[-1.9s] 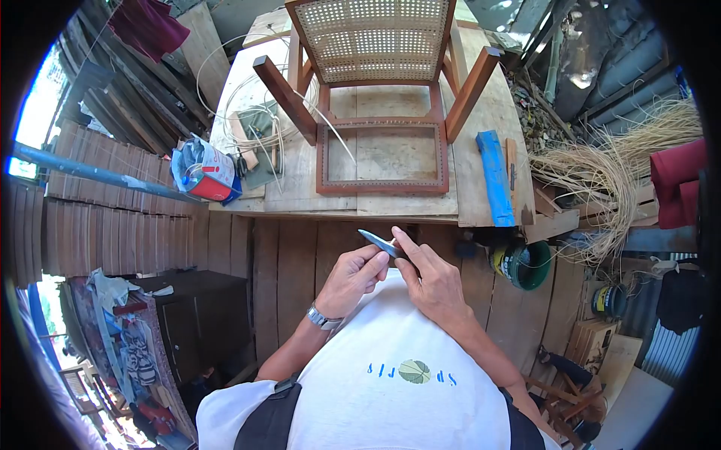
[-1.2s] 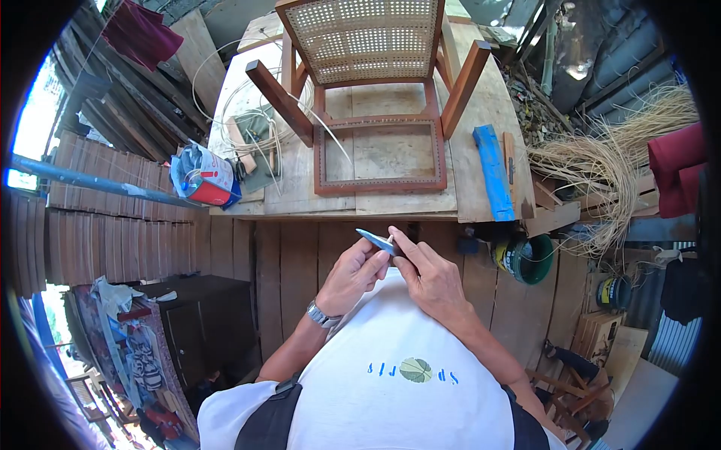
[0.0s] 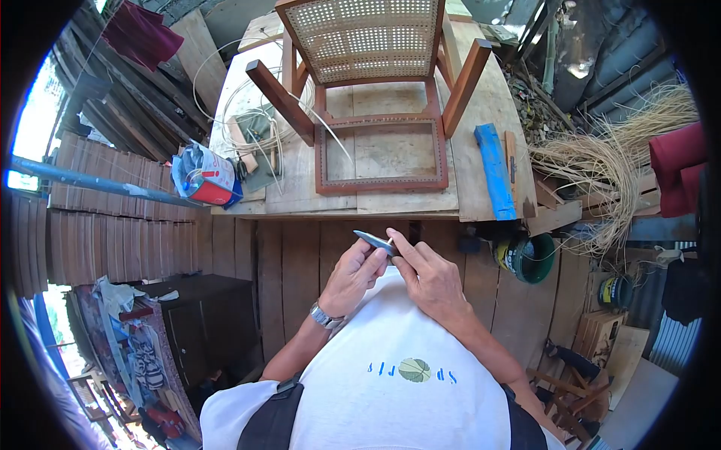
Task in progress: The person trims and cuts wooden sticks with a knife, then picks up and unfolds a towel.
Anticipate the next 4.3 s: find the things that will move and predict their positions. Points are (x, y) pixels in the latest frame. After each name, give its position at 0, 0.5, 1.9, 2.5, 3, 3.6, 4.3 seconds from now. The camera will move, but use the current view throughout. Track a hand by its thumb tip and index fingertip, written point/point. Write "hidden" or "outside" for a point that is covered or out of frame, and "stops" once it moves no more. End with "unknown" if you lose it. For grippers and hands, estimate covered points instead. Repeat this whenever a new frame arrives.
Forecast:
knife: (379, 243) (381, 243) (384, 242) (419, 226) (415, 251) (439, 251) (466, 243)
thin wooden stick: (390, 241) (388, 238) (394, 240) (401, 250) (424, 247) (433, 254) (442, 261)
left hand: (382, 251)/(388, 252) (379, 247)/(388, 250) (388, 250)/(394, 255) (398, 252)/(405, 263) (417, 260)/(423, 257) (445, 257)/(445, 260) (441, 264)/(445, 263)
right hand: (399, 263)/(394, 231) (402, 260)/(400, 226) (404, 263)/(403, 227) (432, 248)/(430, 222) (434, 270)/(434, 235) (457, 271)/(454, 244) (462, 264)/(457, 245)

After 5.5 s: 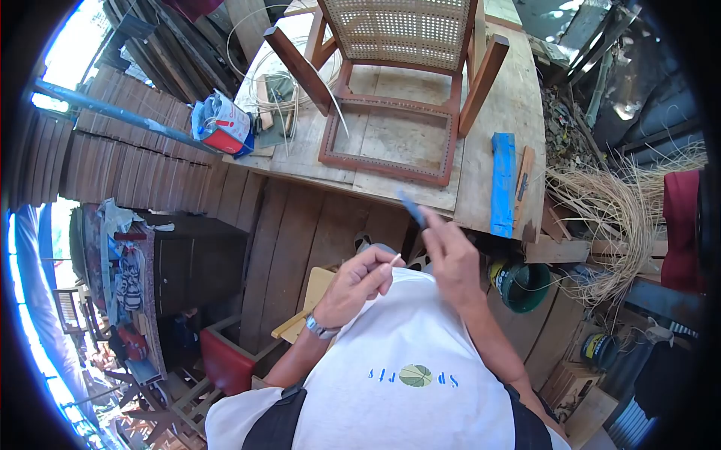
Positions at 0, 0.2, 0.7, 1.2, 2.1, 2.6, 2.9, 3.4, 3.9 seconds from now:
knife: (415, 213) (387, 242) (380, 250) (414, 239) (441, 218) (419, 182) (425, 153) (382, 142) (379, 150)
thin wooden stick: (393, 261) (388, 254) (386, 255) (384, 255) (391, 253) (371, 209) (392, 146) (370, 136) (370, 136)
left hand: (389, 268)/(399, 264) (383, 258)/(391, 257) (380, 261)/(388, 259) (380, 262)/(384, 260) (386, 257)/(377, 260) (349, 219)/(344, 211) (311, 224)/(310, 216) (293, 267)/(298, 274) (340, 321)/(350, 332)
right hand: (430, 237)/(427, 209) (409, 263)/(406, 228) (403, 267)/(393, 238) (397, 260)/(397, 249) (413, 234)/(410, 242) (403, 190)/(400, 195) (415, 144)/(413, 146) (386, 146)/(391, 140) (393, 158)/(392, 147)

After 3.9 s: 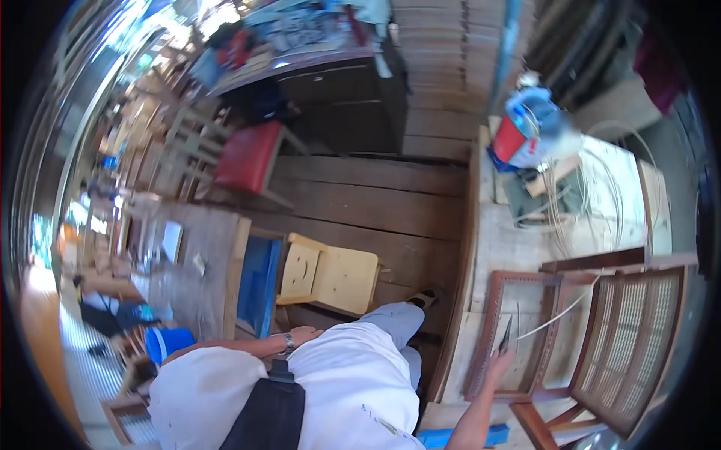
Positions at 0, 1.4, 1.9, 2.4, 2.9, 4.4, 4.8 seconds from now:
white towel: hidden (251, 377) (309, 446) outside outside (352, 388) (406, 407)
left hand: (324, 333)/(314, 336) (236, 370)/(258, 367) (291, 417)/(317, 421) unknown
right hand: (496, 351)/(507, 346) (368, 414)/(370, 395) outside/(357, 438) unknown

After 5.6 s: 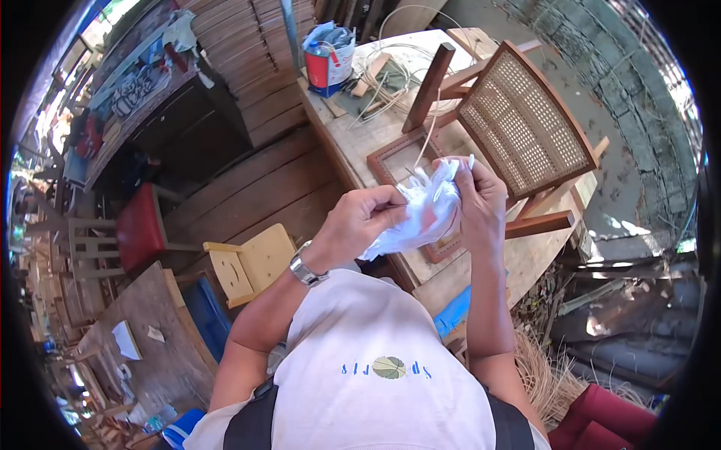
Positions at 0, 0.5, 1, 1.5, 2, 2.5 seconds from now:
white towel: (421, 210) (413, 205) (389, 216) (373, 222) (384, 216) (382, 210)
left hand: (405, 217)/(407, 204) (391, 168)/(397, 183) (381, 192)/(393, 196) (367, 219)/(370, 216) (375, 223)/(374, 219) (320, 192)/(331, 190)
right hand: (456, 161)/(437, 163) (462, 179)/(475, 157) (404, 210)/(401, 208) (388, 219)/(387, 217) (393, 221)/(390, 218) (447, 206)/(437, 197)

